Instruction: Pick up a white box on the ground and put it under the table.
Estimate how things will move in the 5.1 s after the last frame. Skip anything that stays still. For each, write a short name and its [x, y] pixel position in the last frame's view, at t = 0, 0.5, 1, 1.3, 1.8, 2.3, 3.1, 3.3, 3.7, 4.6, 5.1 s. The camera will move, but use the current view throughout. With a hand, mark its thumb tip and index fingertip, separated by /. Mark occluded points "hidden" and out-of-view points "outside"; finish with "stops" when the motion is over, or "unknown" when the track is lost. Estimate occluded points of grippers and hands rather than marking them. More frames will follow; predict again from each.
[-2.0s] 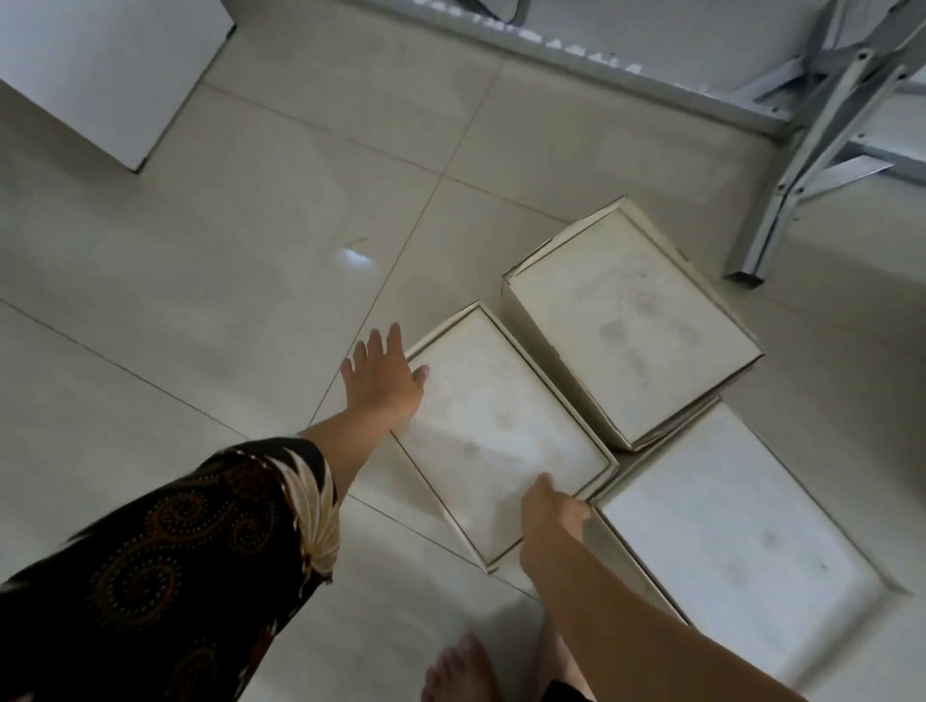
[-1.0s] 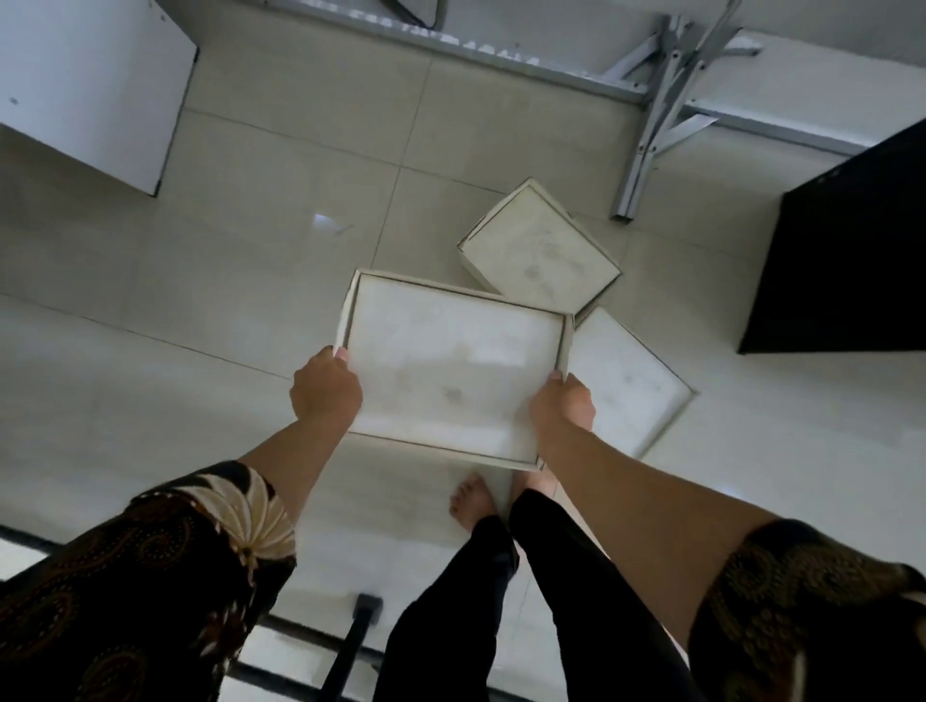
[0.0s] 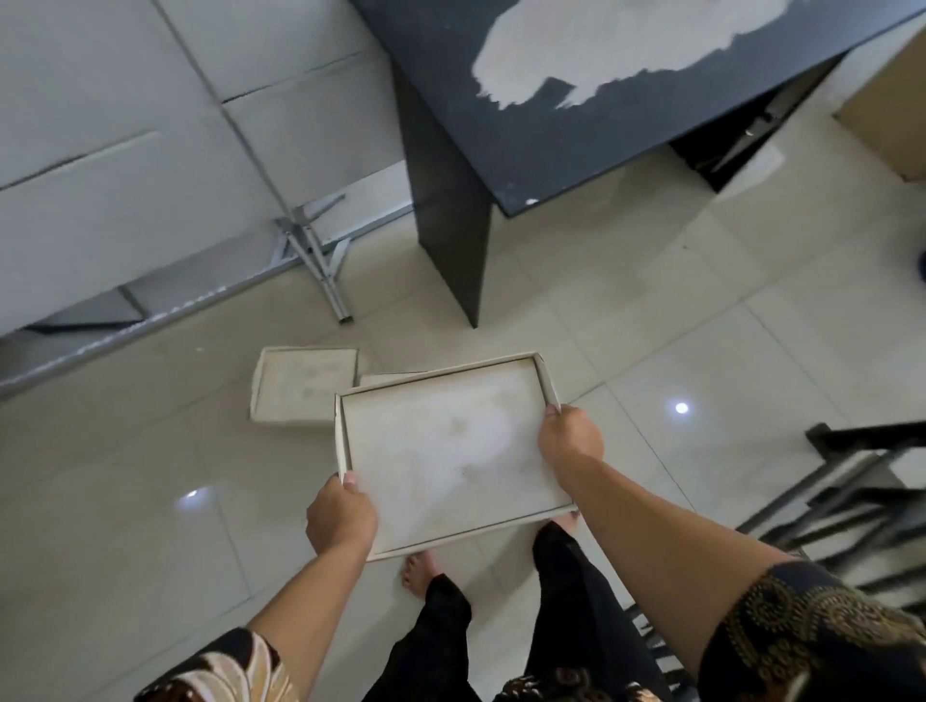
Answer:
white cardboard box with raised rim: [451, 453] [601, 387] [590, 335] [567, 317] [547, 317] [546, 317] [549, 313] [546, 311] [552, 309] [540, 304] [508, 284]
left hand: [341, 475]/[347, 493] [509, 396]/[510, 417] [528, 346]/[526, 361] [519, 333]/[513, 343] [503, 331]/[497, 337] [522, 318]/[505, 302] [553, 341]/[564, 321] [541, 334]/[559, 319] [530, 324]/[539, 307] [549, 341]/[545, 320] [494, 323]/[509, 300]
right hand: [557, 407]/[550, 426] [692, 350]/[683, 368] [657, 297]/[650, 311] [621, 292]/[617, 299] [585, 297]/[588, 297] [570, 280]/[573, 267] [577, 272]/[569, 271] [585, 273]/[578, 277] [593, 298]/[589, 298] [588, 312]/[589, 319] [549, 294]/[547, 299]

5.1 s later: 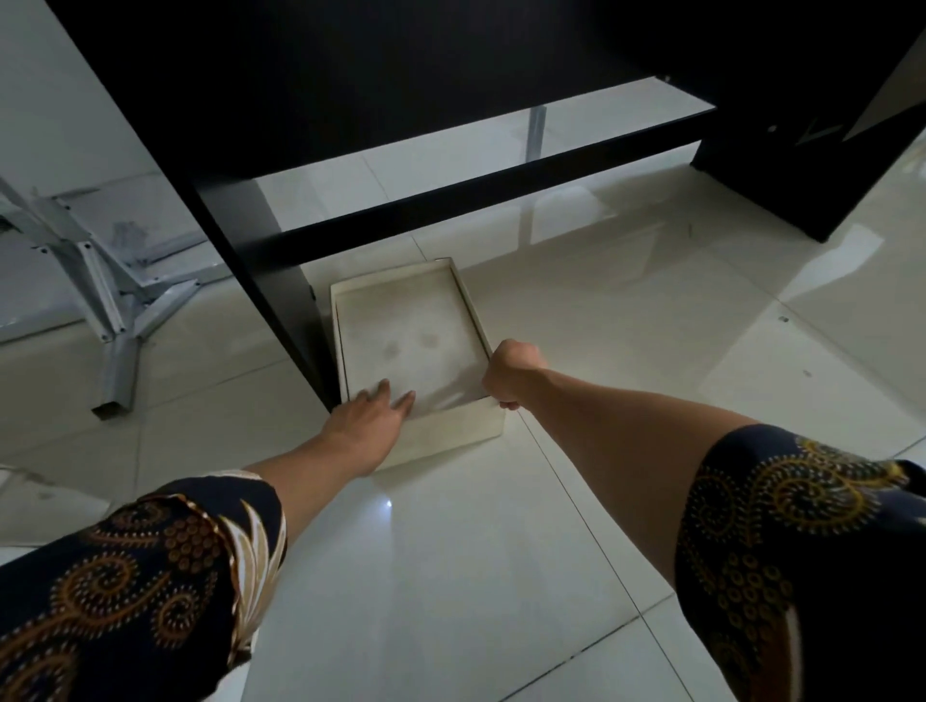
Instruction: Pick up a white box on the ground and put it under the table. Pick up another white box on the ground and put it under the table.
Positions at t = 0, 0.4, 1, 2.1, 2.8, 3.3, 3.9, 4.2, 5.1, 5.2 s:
white cardboard box with raised rim: [412, 350] [396, 330] stops
white flat-topped cardboard box: [14, 554] [14, 554] [14, 554] outside outside outside outside [92, 668] [576, 514] [626, 473]
left hand: [363, 435]/[410, 384] [358, 413]/[374, 371] [367, 453]/[373, 379] outside outside outside outside [23, 605]/[52, 621] [418, 451]/[419, 475] [463, 435]/[463, 459]
right hand: [503, 377]/[498, 388] [463, 361]/[473, 342] [436, 391]/[443, 351] [26, 644]/[92, 567] [125, 648]/[169, 580] [144, 627]/[242, 596] [188, 620]/[289, 578] [240, 559]/[331, 523] [645, 414]/[677, 415] [682, 379]/[704, 387]

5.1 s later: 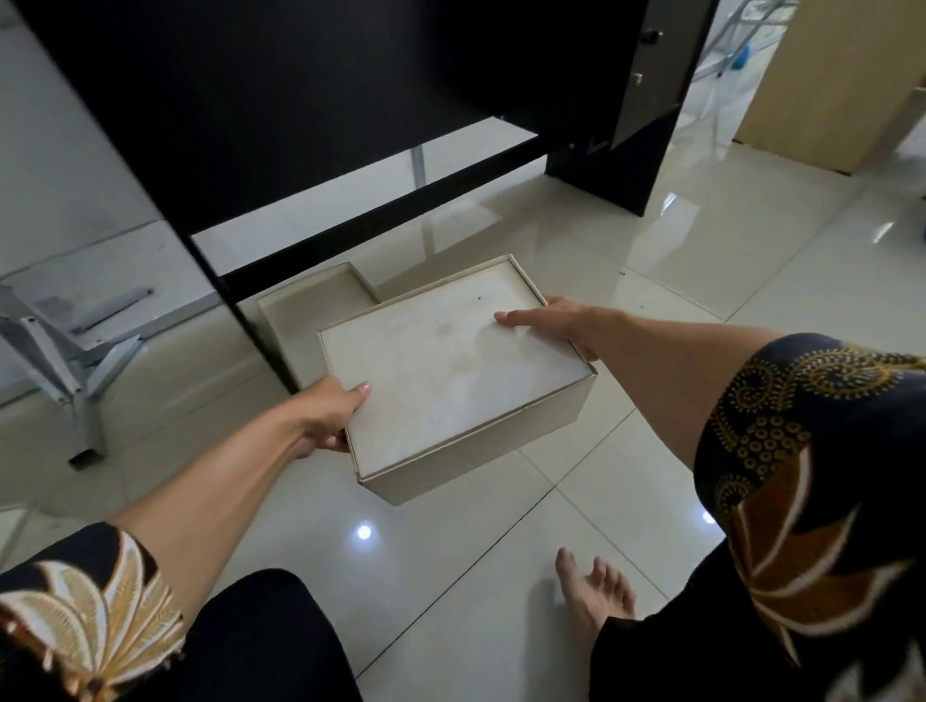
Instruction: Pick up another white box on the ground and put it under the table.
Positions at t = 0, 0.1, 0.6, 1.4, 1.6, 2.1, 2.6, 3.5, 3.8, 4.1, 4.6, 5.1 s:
white flat-topped cardboard box: [454, 371] [477, 354] [517, 343] [505, 344] [507, 339] [511, 333] [512, 327] [477, 308] [450, 291] [434, 286] [422, 283] [426, 286]
left hand: [366, 384]/[371, 405] [394, 372]/[399, 391] [466, 358]/[464, 372] [456, 346]/[446, 367] [500, 349]/[443, 343] [538, 373]/[517, 331] [439, 334]/[494, 303] [504, 363]/[504, 312] [455, 342]/[466, 298] [440, 336]/[449, 294] [429, 333]/[433, 293] [422, 347]/[419, 307]
right hand: [488, 321]/[520, 328] [509, 301]/[538, 312] [543, 295]/[564, 299] [509, 300]/[530, 276] [507, 303]/[528, 278] [498, 295]/[511, 277] [541, 293]/[570, 296] [504, 288]/[532, 292] [468, 296]/[499, 281] [451, 299]/[486, 272] [441, 299]/[473, 269] [453, 300]/[475, 288]

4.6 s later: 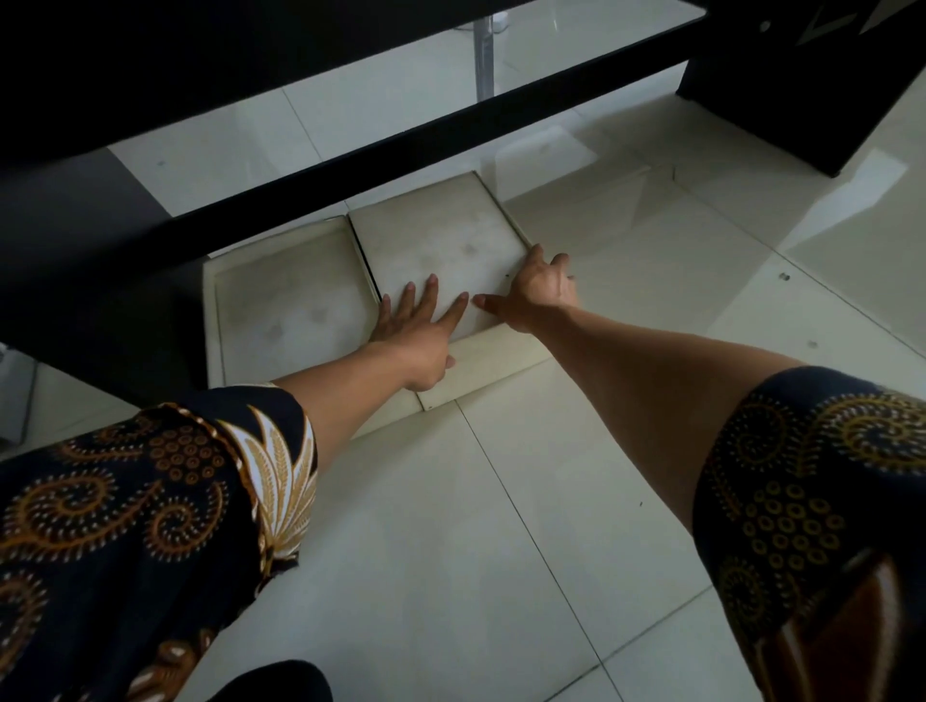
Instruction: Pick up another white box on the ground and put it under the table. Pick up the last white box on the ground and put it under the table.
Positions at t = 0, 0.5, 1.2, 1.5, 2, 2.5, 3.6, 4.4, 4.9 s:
worn, stained white cardboard box: hidden hidden outside outside outside outside outside outside [132, 539]
left hand: [445, 352]/[461, 286] [427, 378]/[433, 310] [212, 554]/[192, 446] outside outside outside outside outside outside
right hand: [473, 296]/[536, 250] [490, 305]/[533, 285] [236, 456]/[280, 368] outside/[35, 523] outside outside outside outside outside/[99, 630]

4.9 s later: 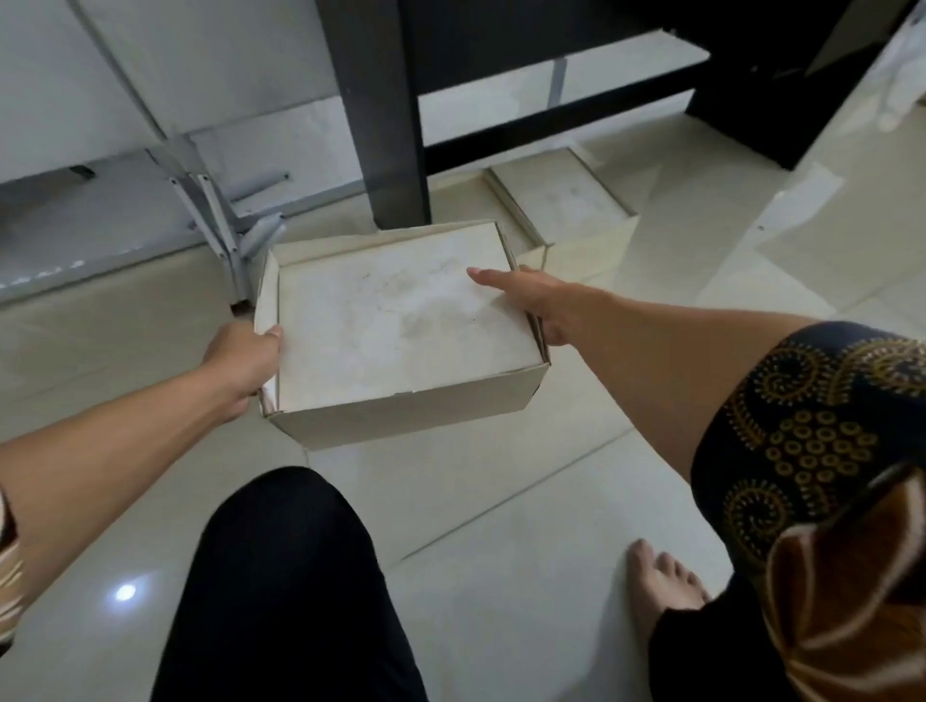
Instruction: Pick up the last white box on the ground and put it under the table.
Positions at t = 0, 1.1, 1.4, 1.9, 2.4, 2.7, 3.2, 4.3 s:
worn, stained white cardboard box: [402, 326] [701, 261] [699, 283] [686, 278] [696, 274] [708, 263] [716, 244] [645, 200]
left hand: [274, 321]/[273, 329] [640, 239]/[626, 248] [655, 248]/[637, 257] [657, 238]/[634, 247] [683, 244]/[658, 227] [747, 283]/[742, 258] [695, 232]/[703, 208] [626, 228]/[617, 182]
right hand: [463, 275]/[492, 290] [790, 196]/[805, 223] [786, 227]/[798, 253] [750, 221]/[790, 202] [752, 216]/[781, 200] [756, 214]/[786, 201] [776, 222]/[830, 222] [669, 193]/[731, 185]

